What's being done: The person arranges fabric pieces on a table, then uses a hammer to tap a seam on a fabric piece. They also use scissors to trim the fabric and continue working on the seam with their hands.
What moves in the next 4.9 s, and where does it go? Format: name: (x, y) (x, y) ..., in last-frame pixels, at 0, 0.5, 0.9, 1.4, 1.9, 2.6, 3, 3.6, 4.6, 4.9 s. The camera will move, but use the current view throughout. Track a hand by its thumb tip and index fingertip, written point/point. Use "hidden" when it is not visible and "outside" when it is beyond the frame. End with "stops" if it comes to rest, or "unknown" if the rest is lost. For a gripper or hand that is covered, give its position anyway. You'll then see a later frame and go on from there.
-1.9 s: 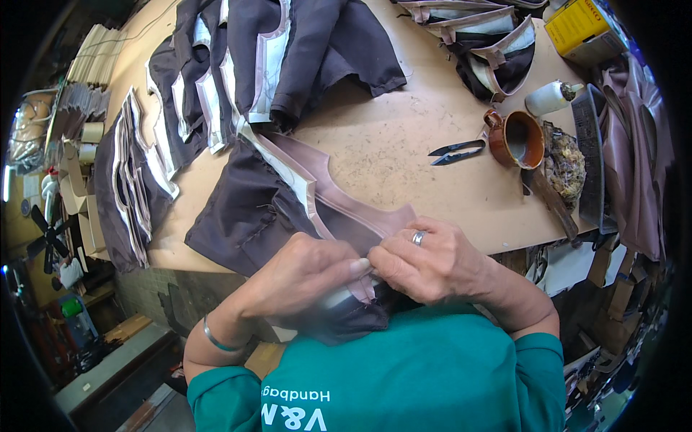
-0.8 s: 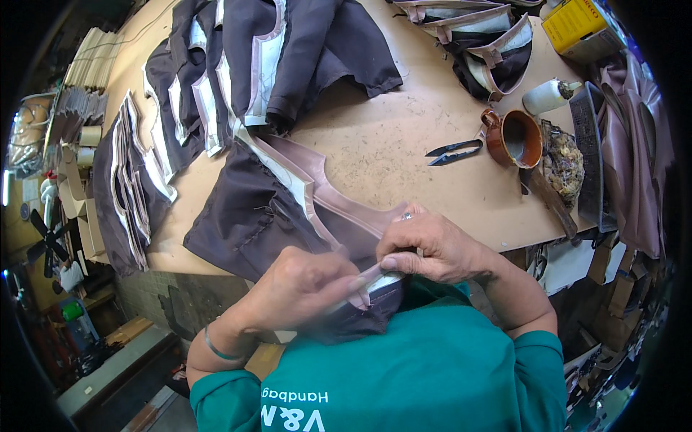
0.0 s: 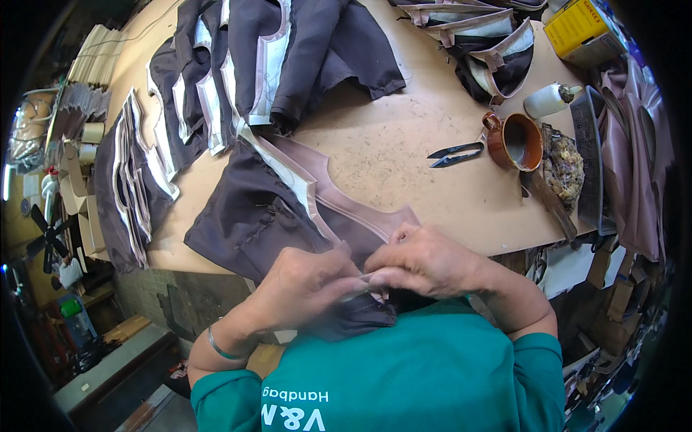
open dark bag lining with pink trim: (287, 221) (271, 240) (245, 178) (278, 189) (277, 188) (273, 189) (273, 191) (273, 195) (245, 224) (190, 216)
wooden-handled hammer: (551, 204) (551, 204) (551, 204) (551, 204) (540, 193) (428, 177) (417, 213) (409, 214) (471, 225) (471, 225)
left hand: (358, 286)/(354, 282) (192, 202)/(186, 179) (346, 295)/(348, 276) (369, 196)/(370, 170) (374, 195)/(376, 153) (373, 211)/(367, 149) (368, 230)/(369, 173) (370, 238)/(360, 161) (213, 127)/(241, 85) (119, 150)/(120, 104)
right hand: (377, 281)/(377, 276) (352, 222)/(328, 205) (373, 192)/(367, 181) (536, 203)/(550, 185) (535, 205)/(542, 186) (421, 186)/(425, 159) (418, 221)/(416, 194) (404, 218)/(401, 192) (259, 270)/(215, 214) (202, 265)/(126, 225)

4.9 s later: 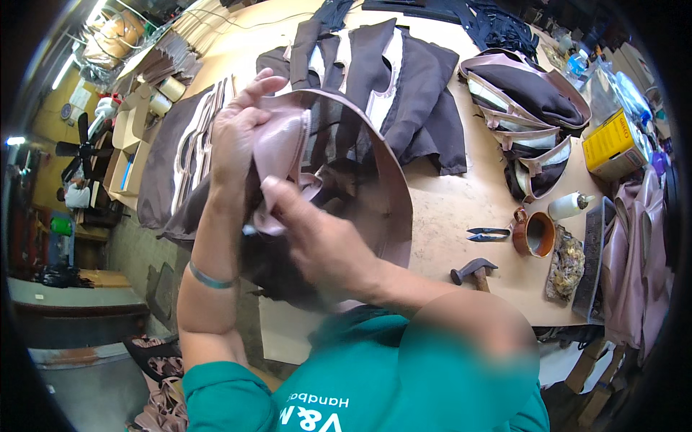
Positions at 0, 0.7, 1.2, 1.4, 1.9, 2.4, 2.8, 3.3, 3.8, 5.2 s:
open dark bag lining with pink trim: (308, 200) (377, 225) (394, 224) (394, 224) (388, 225) (389, 225) (392, 225) (387, 227) (393, 225) (392, 219)
black thread snips: (489, 234) (483, 235) (488, 257) (475, 270) (461, 271) (458, 270) (460, 275) (500, 284) (455, 278) (497, 263)
glue-encrusted slab: (566, 262) (566, 262) (566, 262) (566, 262) (566, 262) (566, 262) (566, 262) (566, 262) (566, 262) (573, 278)
left hand: (257, 118)/(275, 83) (411, 284)/(420, 263) (444, 264)/(432, 251) (446, 265)/(440, 260) (446, 268)/(443, 262) (446, 266)/(437, 266) (449, 269)/(432, 268) (435, 261)/(433, 256) (443, 251)/(440, 245) (408, 292)/(399, 271)
right hand: (296, 242)/(274, 175) (490, 238)/(487, 223) (491, 258)/(482, 240) (487, 262)/(458, 264) (466, 262)/(452, 272) (464, 259)/(450, 276) (466, 263)/(453, 276) (483, 283)/(495, 261) (453, 285)/(449, 268) (569, 279)/(599, 264)

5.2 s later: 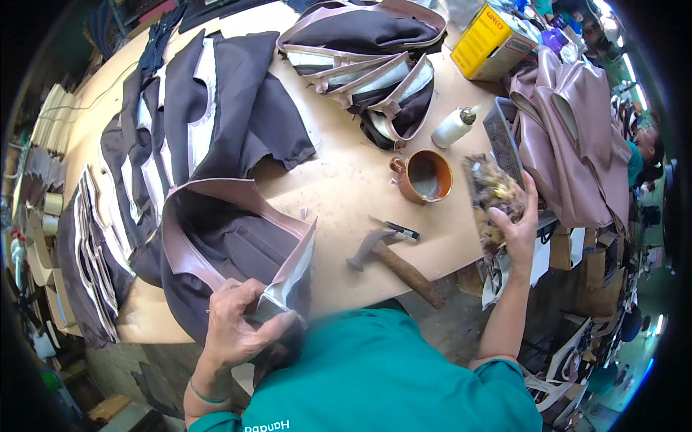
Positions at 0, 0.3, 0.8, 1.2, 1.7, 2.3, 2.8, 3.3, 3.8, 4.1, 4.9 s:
open dark bag lining with pink trim: (238, 259) (232, 261) (217, 279) (223, 274) (226, 276) (224, 274) (227, 275) stops
glue-encrusted slab: (495, 200) (426, 174) (434, 182) stops
left hand: (293, 322)/(274, 304) (295, 324)/(282, 301) (283, 337)/(280, 310) (284, 328)/(284, 309) (289, 314)/(279, 315) (291, 308)/(279, 318) (300, 315)/(287, 319) (303, 317)/(292, 317) (300, 325)/(278, 318) (290, 316)/(280, 307) (289, 315)/(280, 298)
right hand: (490, 205)/(522, 171) (431, 188)/(463, 138) (290, 311)/(256, 272) (298, 314)/(260, 273) (298, 296)/(263, 266) (298, 295)/(272, 269) (303, 295)/(278, 272) (307, 296)/(284, 275) (307, 295)/(287, 277) (308, 304)/(292, 287) (308, 301)/(295, 290)

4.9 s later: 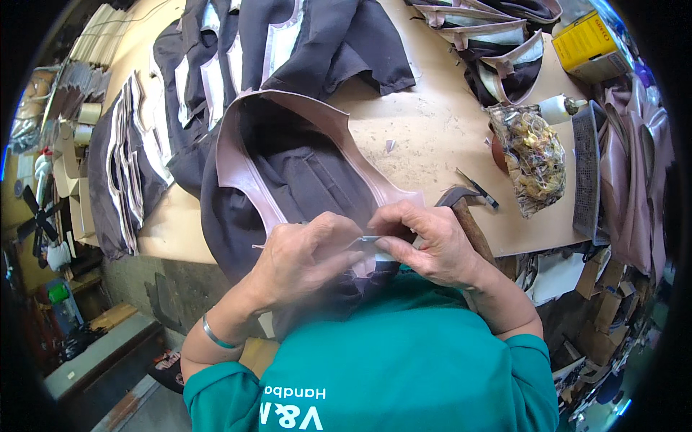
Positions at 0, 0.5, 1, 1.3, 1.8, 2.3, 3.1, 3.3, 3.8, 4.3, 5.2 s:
open dark bag lining with pink trim: (297, 200) (283, 201) (269, 211) (267, 209) (292, 198) (291, 190) (307, 191) (306, 194) (309, 194) (306, 197) (304, 190)
stack of flat dark fabric panels with white and pink edges: (124, 171) (124, 171) (124, 171) (124, 171) (128, 173) (140, 161) (166, 192) (170, 188) (173, 191) (169, 198) (158, 200)
left hand: (358, 256)/(352, 233) (355, 275)/(365, 267) (364, 271)/(366, 259) (367, 272)/(361, 253) (130, 192)/(113, 197) (147, 199)/(130, 193) (173, 194)/(152, 190) (191, 173)/(162, 166) (186, 163)/(159, 161) (127, 243)/(117, 247) (98, 235)/(87, 242)
right hand: (385, 244)/(375, 228) (378, 256)/(376, 250) (389, 249)/(389, 246) (389, 240)/(390, 242) (398, 218)/(401, 225) (376, 220)/(380, 226) (387, 225)/(390, 229) (385, 225)/(389, 230) (383, 222)/(387, 228) (377, 216)/(385, 224) (373, 208)/(376, 211)

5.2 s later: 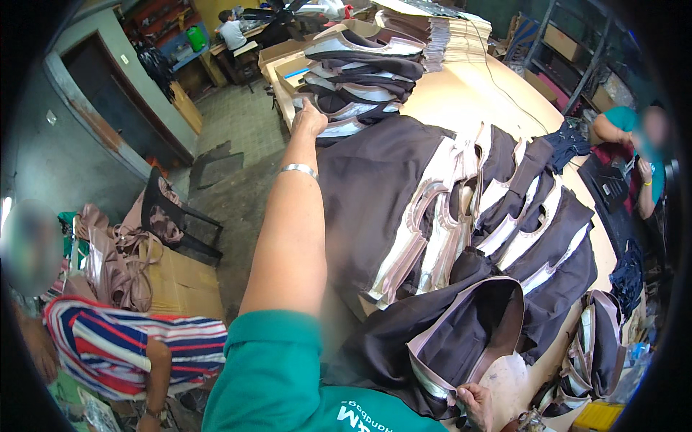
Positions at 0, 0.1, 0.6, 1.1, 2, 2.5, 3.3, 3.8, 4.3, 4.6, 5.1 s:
stack of flat dark fabric panels with white and pink edges: (395, 205) (395, 205) (395, 205) (395, 205) (395, 205) (395, 205) (394, 198) (390, 198) (391, 198) (385, 196) (428, 176)
left hand: (317, 119)/(302, 100) (319, 120)/(302, 102) (318, 118)/(298, 99) (394, 157)/(379, 142) (296, 128)/(279, 114) (339, 132)/(329, 122) (451, 196)/(448, 171) (458, 201)/(459, 184) (446, 194)/(454, 165) (425, 174)/(426, 140) (468, 139)/(467, 91)

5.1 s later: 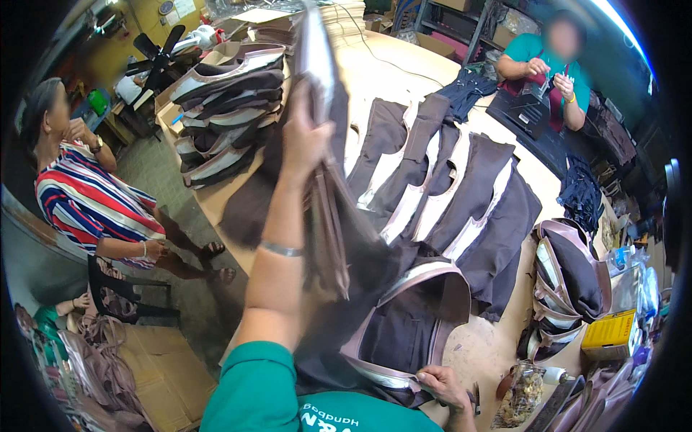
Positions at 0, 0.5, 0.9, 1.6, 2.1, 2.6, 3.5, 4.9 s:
open dark bag lining with pink trim: (398, 329) (403, 337) (387, 333) (390, 337) (392, 334) (426, 349) (425, 346) (417, 364)
stack of flat dark fabric panels with white and pink edges: (308, 178) (409, 188) stops
left hand: (331, 128)/(316, 79) (425, 160)/(425, 140) (198, 168)/(176, 161) (206, 165)/(184, 159) (413, 378)/(440, 340) (409, 391)/(422, 386) (405, 388)/(425, 389) (393, 294)/(405, 290)
right hand: (420, 376)/(415, 380) (426, 374)/(423, 382) (420, 370)/(417, 373) (423, 373)/(422, 379) (436, 367)/(431, 370) (441, 395)/(428, 394) (430, 394)/(431, 393) outside

